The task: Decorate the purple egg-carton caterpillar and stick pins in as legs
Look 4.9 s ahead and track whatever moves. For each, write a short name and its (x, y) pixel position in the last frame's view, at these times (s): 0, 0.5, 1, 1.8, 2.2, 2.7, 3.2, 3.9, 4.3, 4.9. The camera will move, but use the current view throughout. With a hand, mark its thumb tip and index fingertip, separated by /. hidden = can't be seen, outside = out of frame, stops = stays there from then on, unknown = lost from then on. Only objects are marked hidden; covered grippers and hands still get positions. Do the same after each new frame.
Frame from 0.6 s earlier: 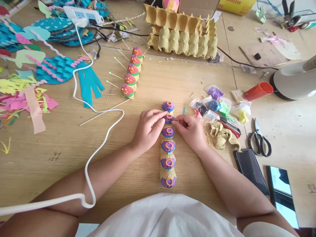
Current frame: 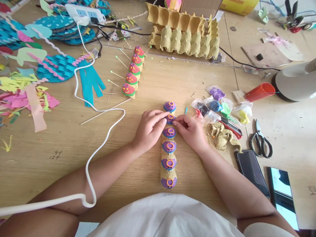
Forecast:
thin blue sculpting tool: (186, 111) (186, 111) (186, 111) (186, 111) (186, 111) (186, 111) (183, 119) (191, 112) (195, 110) (193, 112)
right hand: (174, 122)/(174, 124) (172, 122)/(174, 124) (173, 122)/(175, 123) (174, 119)/(177, 121) (173, 120)/(177, 122) (184, 120)/(184, 119) (191, 125)/(190, 127) (180, 117)/(184, 119) (184, 112)/(187, 115) (183, 115)/(186, 117)

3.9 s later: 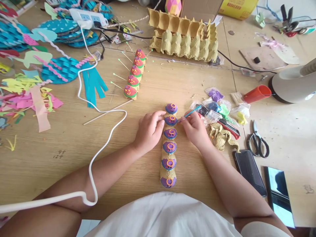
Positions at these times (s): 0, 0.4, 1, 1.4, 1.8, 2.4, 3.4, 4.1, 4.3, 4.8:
thin blue sculpting tool: (191, 113) (194, 111) (192, 113) (190, 122) (190, 122) (189, 121) (192, 124) (196, 121) (193, 123) (190, 121)
right hand: (180, 117)/(184, 119) (184, 113)/(187, 116) (183, 116)/(186, 118) (181, 122)/(185, 121) (181, 121)/(184, 121) (181, 121)/(183, 122) (176, 123)/(182, 120) (189, 116)/(186, 116) (189, 118)/(184, 123) (184, 117)/(184, 121)

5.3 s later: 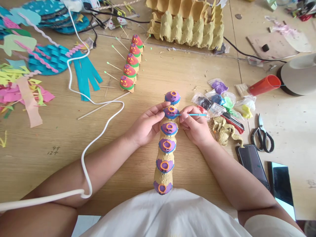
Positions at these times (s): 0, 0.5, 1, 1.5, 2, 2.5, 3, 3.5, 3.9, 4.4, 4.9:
right hand: (182, 113)/(183, 116) (182, 112)/(183, 115) (183, 112)/(185, 116) (183, 113)/(185, 116) (183, 112)/(185, 116) (183, 112)/(185, 116) (183, 112)/(185, 116) (181, 116)/(184, 121) (176, 117)/(178, 120) stops

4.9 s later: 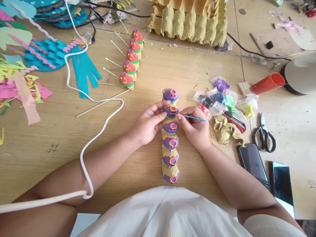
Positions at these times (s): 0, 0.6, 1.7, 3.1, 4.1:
thin blue sculpting tool: (191, 117) (191, 118) (192, 118) (190, 117) (200, 111)
right hand: (177, 114)/(180, 118) (175, 115)/(179, 118) (177, 115)/(180, 118) (175, 115)/(178, 118) (190, 106)/(191, 110)

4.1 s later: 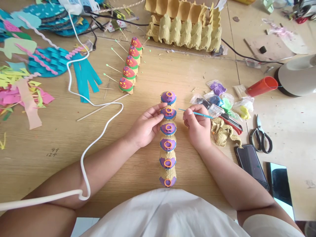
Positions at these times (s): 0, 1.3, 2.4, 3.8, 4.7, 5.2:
left hand: (165, 115)/(166, 105) (159, 116)/(169, 108) (162, 117)/(166, 111) (169, 126)/(172, 125) (169, 125)/(169, 122) (170, 126)/(168, 126)
right hand: (187, 109)/(188, 113) (184, 110)/(184, 117) (200, 107)/(194, 110) (172, 127)/(174, 128) (174, 123)/(175, 124) (174, 126)/(171, 124)

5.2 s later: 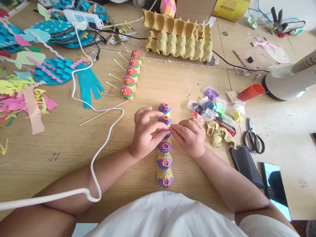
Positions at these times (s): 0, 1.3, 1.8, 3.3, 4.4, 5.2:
right hand: (172, 129)/(169, 127) (173, 126)/(172, 125) (177, 124)/(174, 130) (174, 128)/(174, 135) (172, 129)/(171, 129) (172, 129)/(171, 131)

